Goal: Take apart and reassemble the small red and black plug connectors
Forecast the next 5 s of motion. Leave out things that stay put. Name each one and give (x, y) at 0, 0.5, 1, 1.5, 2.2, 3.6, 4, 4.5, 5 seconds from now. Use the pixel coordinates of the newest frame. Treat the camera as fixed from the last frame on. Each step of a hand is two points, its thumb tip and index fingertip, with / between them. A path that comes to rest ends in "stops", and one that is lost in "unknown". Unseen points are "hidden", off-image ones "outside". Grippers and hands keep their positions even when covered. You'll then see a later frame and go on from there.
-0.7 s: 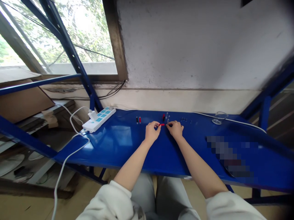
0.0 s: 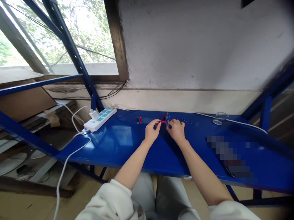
red plug connector: (163, 122) (162, 122) (164, 124) (164, 125) (159, 120) (144, 118) stops
left hand: (160, 123)/(161, 121) (160, 123)/(161, 118) (162, 125)/(163, 120) (162, 126)/(163, 124) (156, 119)/(157, 119) (143, 119)/(143, 118) (146, 119)/(147, 113) (164, 123)/(165, 113) (161, 120)/(162, 119)

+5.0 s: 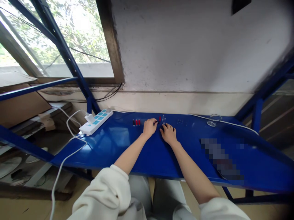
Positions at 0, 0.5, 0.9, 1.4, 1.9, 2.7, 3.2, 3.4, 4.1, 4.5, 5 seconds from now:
black plug connector: (157, 123) (152, 126) (153, 124) (154, 126) (155, 128) (147, 123) (144, 122) stops
red plug connector: (160, 119) (160, 119) (160, 119) (160, 119) (160, 119) (160, 119) (160, 119) (160, 119) (160, 119) (157, 126) (156, 130)
clear connector insert: (164, 122) (163, 122) (159, 123) (159, 125) (159, 129) hidden hidden hidden hidden hidden hidden
left hand: (157, 123)/(157, 122) (153, 127)/(153, 125) (151, 125)/(151, 124) (152, 125)/(152, 125) (154, 127)/(153, 127) (142, 121)/(143, 120) (135, 119)/(137, 121) (139, 120)/(141, 122) (155, 130)/(156, 133) (154, 131)/(156, 122) (153, 130)/(156, 128)
right hand: (161, 129)/(162, 125) (161, 128)/(161, 124) (164, 124)/(163, 124) (164, 124)/(163, 124) (159, 127)/(159, 127) (149, 126)/(149, 126) (144, 125)/(145, 125) (143, 126)/(145, 124) (158, 121)/(161, 120) (156, 127)/(156, 126) (156, 130)/(156, 131)

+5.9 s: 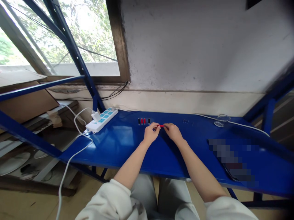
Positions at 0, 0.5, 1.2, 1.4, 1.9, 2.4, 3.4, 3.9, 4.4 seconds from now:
red plug connector: (161, 126) (158, 122) (154, 120) (154, 120) (154, 120) (154, 120) (155, 123) (161, 124) (163, 124)
left hand: (160, 127)/(160, 126) (153, 121)/(153, 121) (153, 123)/(154, 124) (158, 127)/(158, 129) (159, 129)/(159, 131) (158, 129)/(159, 129) (154, 123)/(156, 122) (158, 124)/(159, 123) (161, 125)/(160, 125)
right hand: (165, 127)/(163, 126) (157, 125)/(158, 126) (154, 125)/(156, 123) (160, 125)/(161, 124) (165, 127)/(163, 129) (163, 128)/(161, 130) (162, 127)/(161, 129) (166, 121)/(164, 129) unknown

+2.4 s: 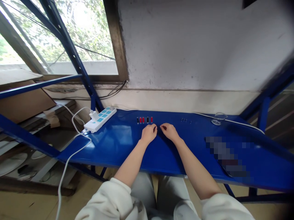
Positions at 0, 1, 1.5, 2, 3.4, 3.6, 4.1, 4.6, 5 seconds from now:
red plug connector: (152, 119) (154, 122) (160, 123) (161, 123) (157, 126) (158, 124) (167, 118) (167, 115) (165, 116)
left hand: (156, 128)/(157, 128) (153, 122)/(155, 121) (157, 123)/(158, 121) (159, 124)/(159, 124) (156, 121)/(157, 122) (157, 123)/(159, 123) (156, 125)/(158, 125) (158, 126)/(159, 128) (158, 126)/(159, 129)
right hand: (162, 127)/(160, 128) (160, 126)/(159, 128) (165, 120)/(163, 128) unknown

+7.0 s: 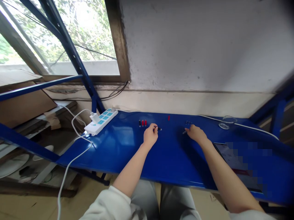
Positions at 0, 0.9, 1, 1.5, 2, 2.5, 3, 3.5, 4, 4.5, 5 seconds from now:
black plug connector: (157, 129) (157, 129) (157, 129) (158, 129) (163, 129) (160, 128) (159, 127) (162, 121) (161, 121) (168, 121) (168, 121)
clear connector insert: (184, 132) hidden hidden hidden (169, 129) (166, 129) (165, 127) (167, 124) (176, 125) (173, 122) (173, 122)
left hand: (157, 128)/(158, 127) (156, 128)/(158, 127) (156, 128)/(157, 127) (156, 128)/(158, 127) (162, 129)/(163, 127) (158, 127)/(159, 129) (156, 124)/(157, 128) (158, 123)/(157, 123) (164, 123)/(163, 125) (170, 122)/(169, 123) (170, 122)/(168, 122)
right hand: (188, 129)/(191, 130) (171, 120)/(172, 120) (171, 121)/(171, 120) (173, 123)/(174, 122) (169, 125)/(172, 133) (170, 127)/(169, 133) (166, 129)/(164, 127) (169, 128)/(168, 128) (174, 129)/(174, 129) (173, 124)/(173, 124) (173, 123)/(173, 124)

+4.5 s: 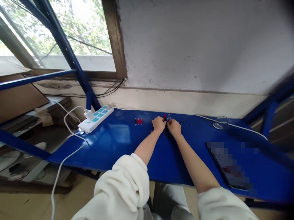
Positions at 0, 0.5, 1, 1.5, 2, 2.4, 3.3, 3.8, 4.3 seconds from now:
red plug connector: (142, 122) (142, 122) (142, 122) (142, 122) (147, 124) (157, 131) (156, 131) (160, 126) (155, 125)
left hand: (166, 121)/(164, 122) (166, 121)/(164, 121) (166, 121)/(163, 121) (156, 124)/(152, 116) (143, 124)/(144, 122) (150, 129)/(149, 125) (156, 133)/(156, 131) (158, 125)/(158, 129) (154, 122)/(154, 124)
right hand: (168, 123)/(169, 123) (169, 122)/(169, 123) (168, 122)/(169, 123) (169, 125)/(171, 126) (163, 126)/(165, 130) (160, 129)/(161, 133) (159, 132)/(158, 133) (164, 122)/(163, 130) (159, 127)/(159, 127)

